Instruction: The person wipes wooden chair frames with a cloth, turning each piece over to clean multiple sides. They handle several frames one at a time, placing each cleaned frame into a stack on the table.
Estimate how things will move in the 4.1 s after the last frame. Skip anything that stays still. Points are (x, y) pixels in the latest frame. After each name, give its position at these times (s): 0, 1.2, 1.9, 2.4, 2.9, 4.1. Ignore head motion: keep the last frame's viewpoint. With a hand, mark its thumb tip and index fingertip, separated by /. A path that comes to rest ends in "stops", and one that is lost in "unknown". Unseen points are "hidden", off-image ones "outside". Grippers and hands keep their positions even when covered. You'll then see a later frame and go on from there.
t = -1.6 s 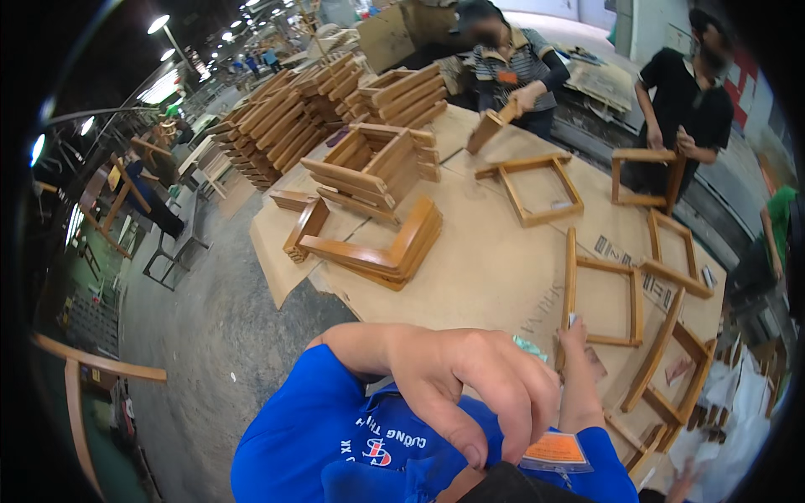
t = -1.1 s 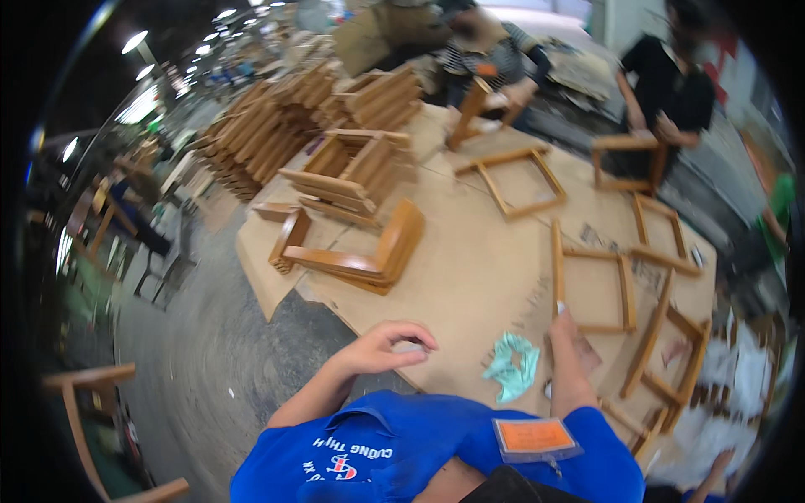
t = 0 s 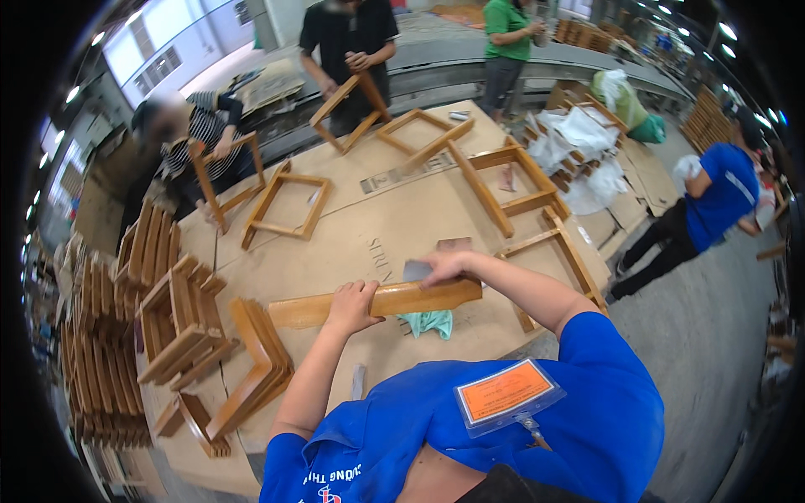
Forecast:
varnished wooden chair side frame: (381, 302) (389, 267) (392, 273) (382, 276) (388, 276) (374, 270)
folded gray-white sandpaper piece: (416, 269) (431, 248) (461, 234) (441, 246) (429, 255) (436, 246)
left hand: (380, 323)/(378, 285) (393, 272)/(384, 239) (401, 275)/(392, 241) (404, 275)/(395, 241) (403, 272)/(395, 239) (342, 299)/(327, 266)
right hand: (418, 285)/(411, 269) (424, 259)/(418, 241) (449, 244)/(452, 225) (441, 249)/(440, 230) (444, 266)/(435, 247) (431, 257)/(421, 239)

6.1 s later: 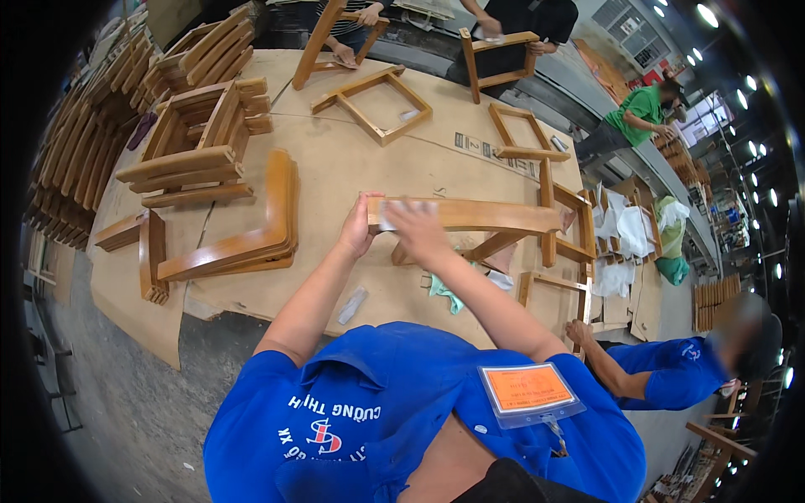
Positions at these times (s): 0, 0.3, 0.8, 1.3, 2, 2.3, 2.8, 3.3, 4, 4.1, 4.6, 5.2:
varnished wooden chair side frame: (463, 221) (464, 215) (464, 215) (465, 216) (468, 214) (462, 217) (459, 216) (470, 226) (488, 250) (496, 246) (501, 259) (472, 212)
folded gray-white sandpaper piece: (400, 214) (438, 214) (416, 211) (422, 223) (404, 221) (517, 229) (522, 218) (418, 209) (464, 215) (447, 182) (475, 216) (486, 219)
left hand: (363, 188)/(382, 191) (360, 189)/(388, 188) (364, 190)/(389, 188) (364, 192)/(390, 189) (369, 189)/(389, 191) (375, 195)/(387, 192) (370, 203)/(375, 194) (360, 178)/(367, 177) (416, 153)/(429, 162) (432, 151)/(446, 162) (444, 153)/(455, 166) (478, 143)/(479, 137)
right hand: (412, 231)/(402, 208) (437, 228)/(434, 203) (414, 227)/(407, 204) (420, 241)/(411, 219) (407, 242)/(395, 219) (509, 231)/(516, 208) (506, 220)/(510, 202) (406, 233)/(410, 203) (447, 222)/(459, 190) (443, 210)/(457, 178) (453, 240)/(491, 208) (458, 236)/(491, 202)

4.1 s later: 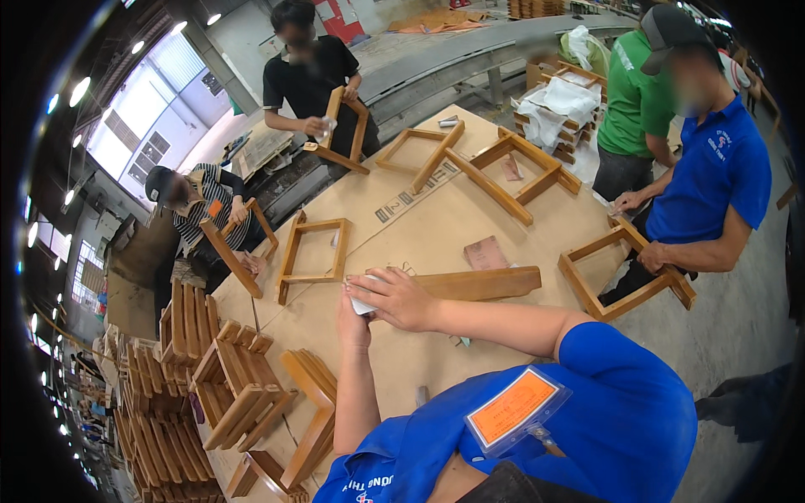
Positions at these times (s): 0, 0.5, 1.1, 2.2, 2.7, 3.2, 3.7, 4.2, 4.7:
varnished wooden chair side frame: (453, 287) (464, 293) (402, 295) (450, 322) (455, 327) (408, 287) (402, 282) (417, 287) (434, 286)
folded gray-white sandpaper piece: (364, 299) (410, 292) (418, 286) (408, 263) (395, 264) (432, 288) (404, 263) (418, 268) (457, 286)
left hand: (340, 287)/(357, 279) (344, 282)/(362, 278) (351, 253)/(351, 245) (371, 248)/(374, 240) (362, 246)/(365, 238) (364, 241)/(355, 239) (388, 234)/(381, 243) (406, 231)/(395, 242) (414, 224)/(399, 238)
right hand: (384, 315)/(363, 292) (416, 321)/(412, 275) (413, 317)/(407, 272) (414, 285)/(405, 249) (403, 290)/(400, 251) (439, 316)/(432, 275) (410, 297)/(409, 255) (419, 298)/(423, 263) (448, 311)/(455, 276)

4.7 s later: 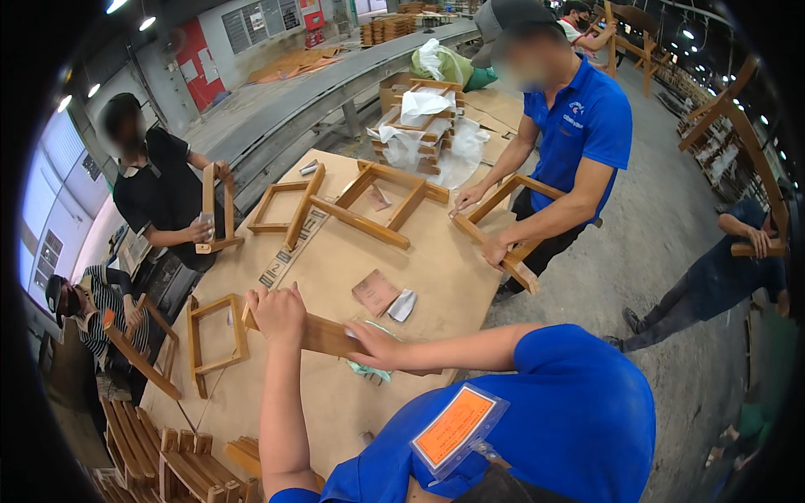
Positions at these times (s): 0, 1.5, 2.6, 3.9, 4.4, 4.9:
varnished wooden chair side frame: (332, 338) (334, 335) (328, 363) (334, 376) (315, 379) (290, 364)
folded gray-white sandpaper piece: (355, 331) (362, 317) (435, 309) (333, 333) (325, 374) (303, 360)
left hand: (293, 285)/(284, 303) (333, 357)/(312, 332) (314, 387)/(300, 361) (358, 389)/(318, 376) (341, 394)/(286, 380) (314, 377)/(260, 368)
right hand: (356, 358)/(349, 322) (372, 350)/(357, 311) (434, 330)/(425, 300) (328, 351)/(311, 328) (316, 394)/(296, 372) (296, 353)/(281, 356)

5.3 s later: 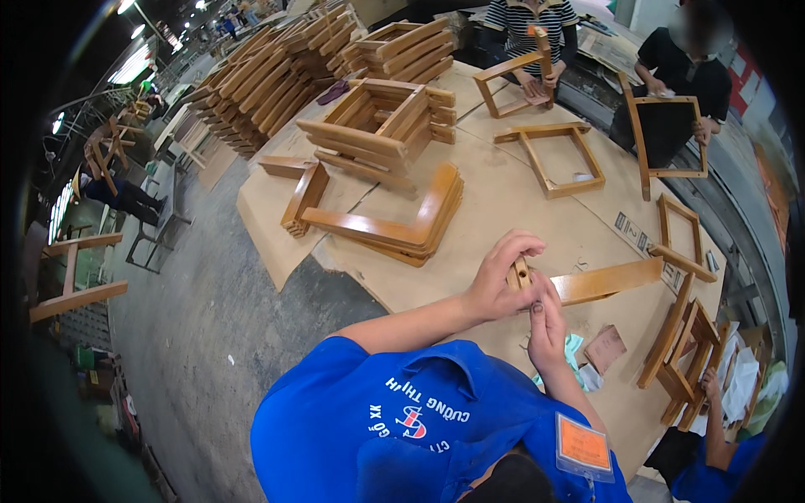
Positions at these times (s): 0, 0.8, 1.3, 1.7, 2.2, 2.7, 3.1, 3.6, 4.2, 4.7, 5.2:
varnished wooden chair side frame: (566, 284) (555, 266) (498, 260) (535, 277) (578, 297) (534, 321) (535, 310) (537, 309) (537, 307) (538, 306) (541, 317)
folded gray-white sandpaper piece: (536, 302) (548, 293) (542, 351) (629, 354) (607, 387) (575, 374) (553, 362) (559, 369) (539, 359) (557, 368) (566, 359)
left hand: (536, 281)/(540, 247) (516, 265)/(534, 257) (465, 186)/(436, 171) (496, 194)/(503, 184) (523, 261)/(530, 243) (555, 309)/(551, 289) (561, 293)/(551, 273) (563, 288)/(554, 269) (564, 283)/(558, 259) (567, 278)/(561, 254) (559, 308)/(554, 287)
right hand: (536, 304)/(531, 276) (525, 317)/(538, 278) (531, 378)/(527, 349) (605, 358)/(613, 338) (622, 390)/(618, 378) (569, 384)/(577, 370) (548, 372)/(550, 356) (548, 373)/(548, 358) (539, 375)/(545, 357) (551, 379)/(553, 361) (562, 369)/(560, 352)

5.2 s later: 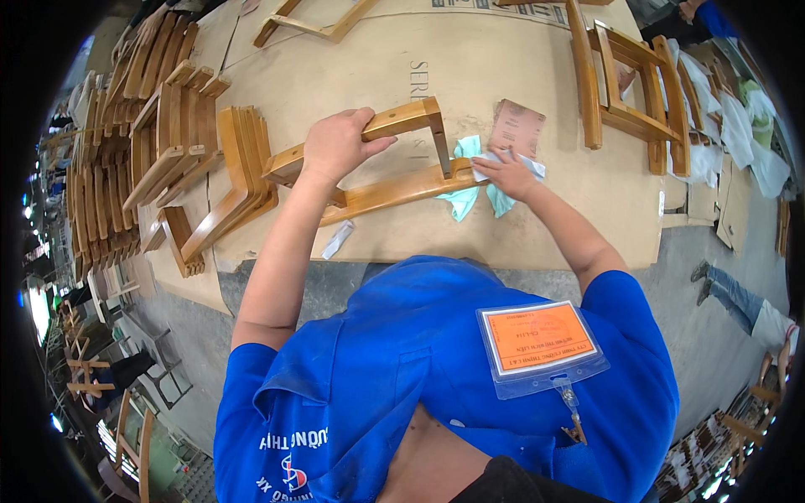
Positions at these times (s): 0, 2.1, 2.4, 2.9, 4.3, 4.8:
varnished wooden chair side frame: (377, 163) (377, 166) (379, 161) (374, 163) (362, 169) (351, 153)
folded gray-white sandpaper piece: (485, 166) (479, 172) (506, 169) (492, 175) (511, 145) (398, 139)
left hand: (390, 138)/(367, 123) (391, 142)/(366, 126) (392, 138)/(366, 125) (392, 135)/(368, 120) (346, 153)/(322, 146) (325, 152)/(309, 152)
right hand: (488, 179)/(473, 164) (480, 182)/(475, 167) (494, 181)/(488, 164) (486, 190)/(480, 172) (512, 147)/(511, 138) (403, 156)/(395, 144)

